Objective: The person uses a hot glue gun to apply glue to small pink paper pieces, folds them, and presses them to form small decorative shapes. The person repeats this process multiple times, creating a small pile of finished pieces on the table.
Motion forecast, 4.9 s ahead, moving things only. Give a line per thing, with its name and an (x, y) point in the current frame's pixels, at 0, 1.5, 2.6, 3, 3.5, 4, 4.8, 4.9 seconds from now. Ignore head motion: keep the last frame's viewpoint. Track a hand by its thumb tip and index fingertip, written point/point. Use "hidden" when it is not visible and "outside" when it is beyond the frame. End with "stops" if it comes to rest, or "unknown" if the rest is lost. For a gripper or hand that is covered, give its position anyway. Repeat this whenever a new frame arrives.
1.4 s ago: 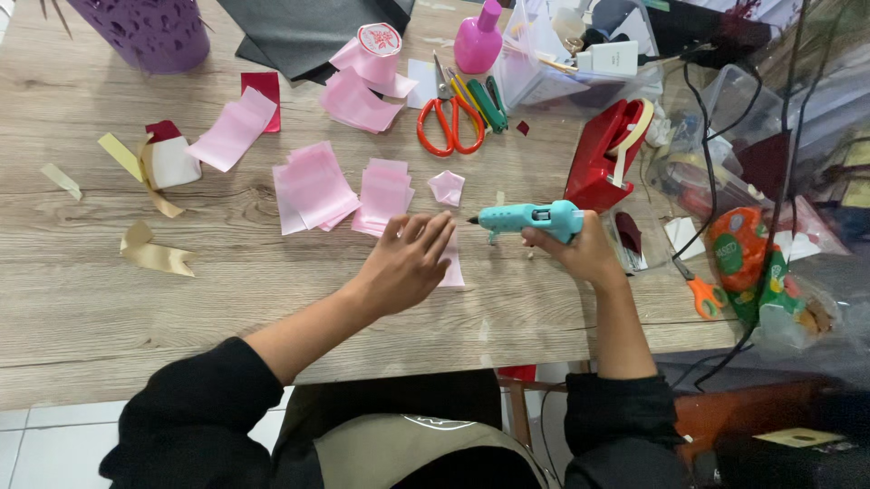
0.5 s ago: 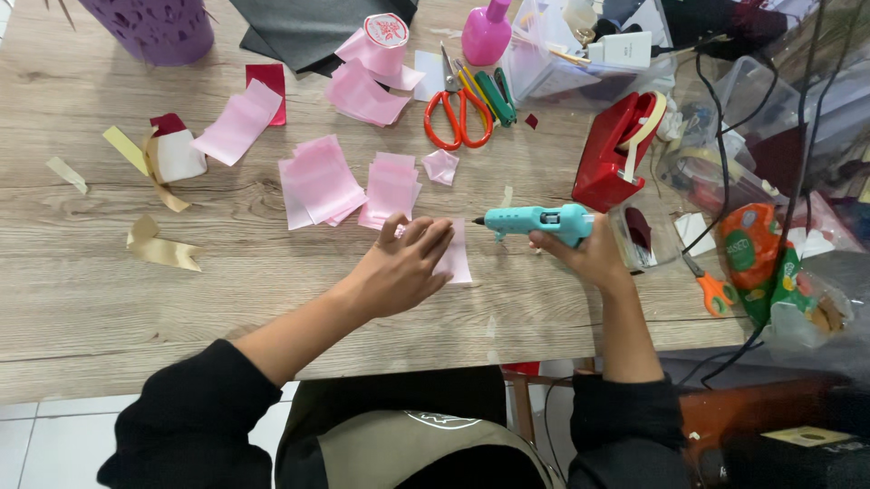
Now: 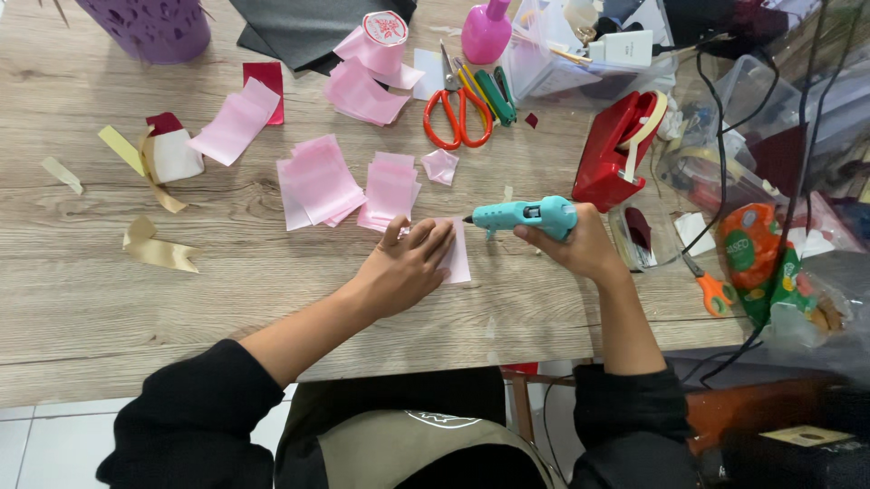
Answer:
turquoise hot glue gun: (534, 216) (531, 209) (557, 169) stops
left hand: (446, 274)/(452, 235) (446, 274)/(452, 234) (446, 261)/(445, 249) stops
right hand: (515, 232)/(544, 239) (515, 228)/(536, 233) (472, 237)/(479, 214) (470, 236)/(468, 231) (467, 234)/(464, 236) (471, 239)/(461, 236) (465, 245)/(461, 244) (464, 247)/(462, 244)

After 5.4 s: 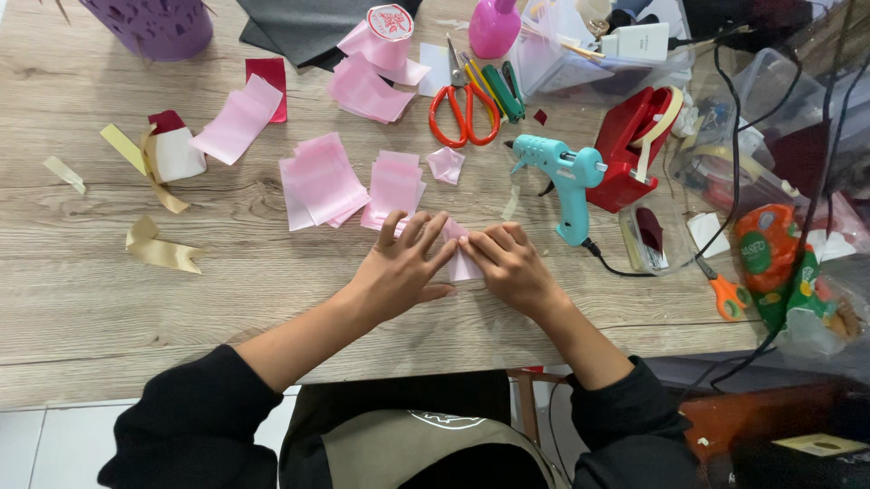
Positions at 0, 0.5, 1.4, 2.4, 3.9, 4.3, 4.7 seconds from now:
turquoise hot glue gun: (564, 168) (564, 168) (555, 171) (549, 217) (567, 177) stops
pink ribbon piece: (459, 254) (458, 254) (455, 210) (454, 208) (456, 221) stops
left hand: (448, 292)/(451, 243) (456, 280)/(444, 230) (455, 287)/(453, 236) (458, 289)/(453, 233) (450, 243)/(440, 244) stops
right hand: (478, 248)/(466, 248) (481, 248)/(467, 247) (526, 193)/(531, 182) (533, 233)/(556, 247) (479, 240)/(467, 237) (470, 242)/(466, 238) (471, 246)/(468, 240)

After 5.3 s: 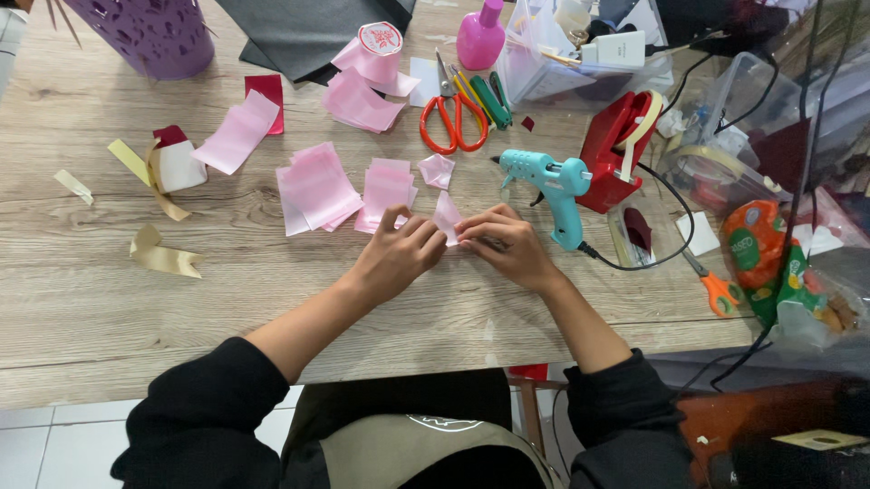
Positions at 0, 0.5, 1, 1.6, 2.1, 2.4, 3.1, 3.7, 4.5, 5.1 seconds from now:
turquoise hot glue gun: (553, 178) (553, 178) (553, 178) (553, 178) (553, 178) (553, 178) (553, 178) (553, 178) (553, 178) (527, 219)
pink ribbon piece: (446, 219) (450, 236) (447, 236) (445, 234) (445, 231) (446, 231) (450, 234) (452, 252) (457, 254) (448, 240)
left hand: (441, 241)/(435, 244) (442, 255)/(433, 253) (439, 265)/(432, 257) (438, 258)/(433, 254) (443, 255)/(446, 247) (439, 255)/(443, 249) (435, 255)/(440, 250) (427, 238)/(431, 232) (447, 258)/(445, 251) (437, 244)/(434, 241)
right hand: (460, 244)/(458, 241) (461, 248)/(467, 245) (457, 246)/(462, 242) (454, 244)/(461, 242) (454, 245)/(462, 244) (455, 246)/(463, 245) (468, 235)/(476, 221) (468, 236)/(454, 222) (531, 181)/(622, 151) (499, 233)/(531, 241)

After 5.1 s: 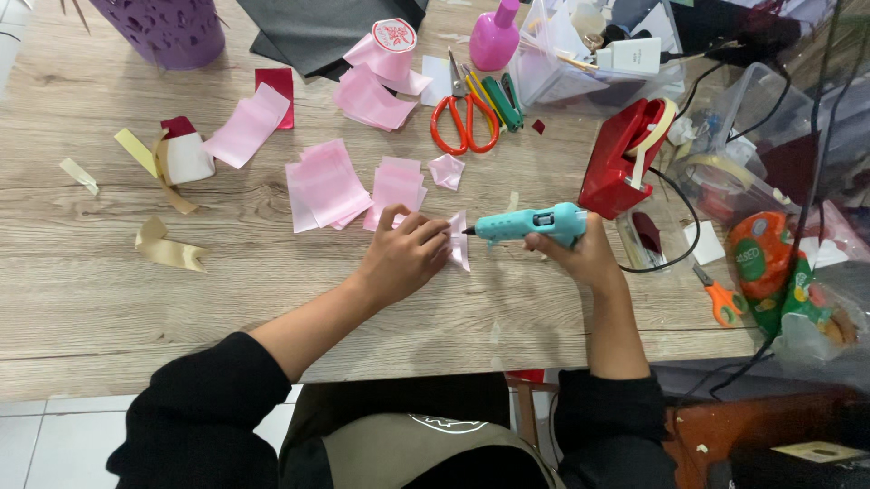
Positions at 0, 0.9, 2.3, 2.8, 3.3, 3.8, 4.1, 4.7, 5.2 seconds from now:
turquoise hot glue gun: (540, 224) (526, 225) (556, 181) (556, 181) (556, 181) (556, 181) (556, 181) (556, 181) (542, 215)
right hand: (511, 237)/(542, 246) (509, 238)/(544, 249) (459, 224)/(462, 217) (464, 232)/(463, 230) (464, 239)/(459, 238) (468, 245)/(458, 243) (471, 251)/(464, 253) (554, 199)/(655, 177) (509, 230)/(530, 240)

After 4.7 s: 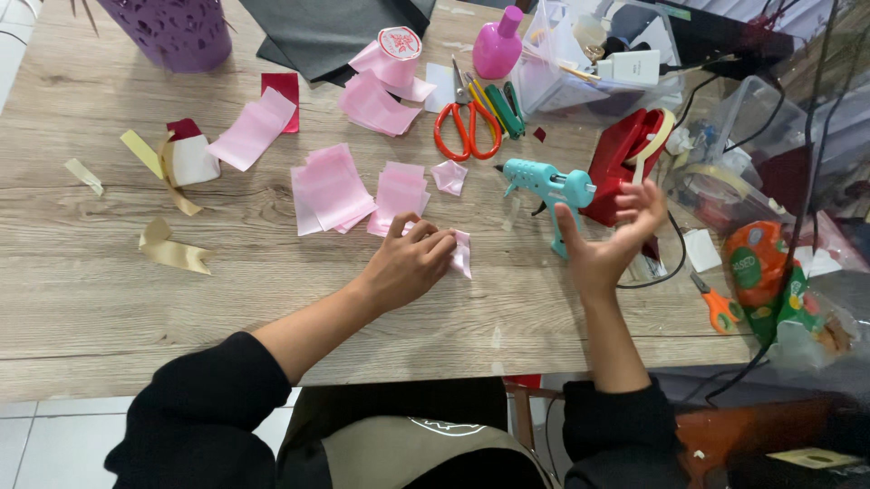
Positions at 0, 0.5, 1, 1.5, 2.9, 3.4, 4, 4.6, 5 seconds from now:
turquoise hot glue gun: (556, 186) (542, 220) (525, 235) (525, 233) (565, 194) stops
pink ribbon piece: (461, 253) (460, 251) (460, 251) (460, 250) (460, 245) (457, 247) (457, 245) (457, 243) (457, 218)
left hand: (451, 254)/(446, 249) (448, 252)/(445, 251) (451, 252)/(448, 251) (451, 252)/(446, 251) (450, 250)/(446, 251) (450, 256)/(447, 248) (449, 255)/(447, 244) (445, 249)/(452, 225) (450, 239)/(431, 196)
right hand: (554, 205)/(653, 184) (509, 235)/(530, 245) (509, 255)/(540, 255) (508, 253)/(540, 253) (459, 270)/(461, 268) (461, 256)/(463, 255) (461, 254)/(470, 226) (466, 234)/(462, 233) (468, 228)/(466, 221)

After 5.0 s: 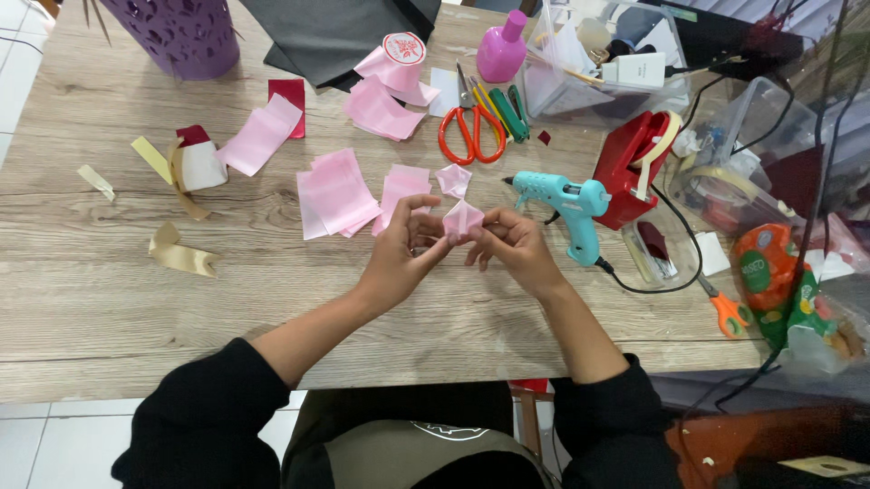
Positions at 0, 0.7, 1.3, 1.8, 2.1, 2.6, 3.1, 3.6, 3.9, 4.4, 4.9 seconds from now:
pink ribbon piece: (462, 221) (457, 227) (474, 179) (478, 171) (466, 190) (492, 246) (496, 241) (431, 164) (429, 167) stops
pink ribbon piece: (402, 190) (402, 190) (410, 195) (411, 205) (415, 211) (442, 233) (441, 238) (441, 242) (441, 242) (446, 244) (447, 245)
left hand: (455, 242)/(436, 200) (446, 239)/(432, 212) (411, 225)/(423, 207) (396, 234)/(406, 230) (404, 215)/(408, 218) (483, 291)/(452, 264) (485, 240)/(484, 221) (445, 160)/(450, 155) (437, 163)/(432, 130) (423, 242)/(425, 225) (429, 244)/(433, 213)
right hand: (473, 232)/(471, 225) (464, 244)/(465, 243) (482, 194)/(491, 192) (482, 208)/(484, 220) (499, 213)/(490, 202) (506, 205)/(506, 199) (550, 199)/(533, 216) (541, 294)/(563, 309) (560, 275)/(582, 271) (456, 261)/(449, 234) (462, 264)/(460, 241)

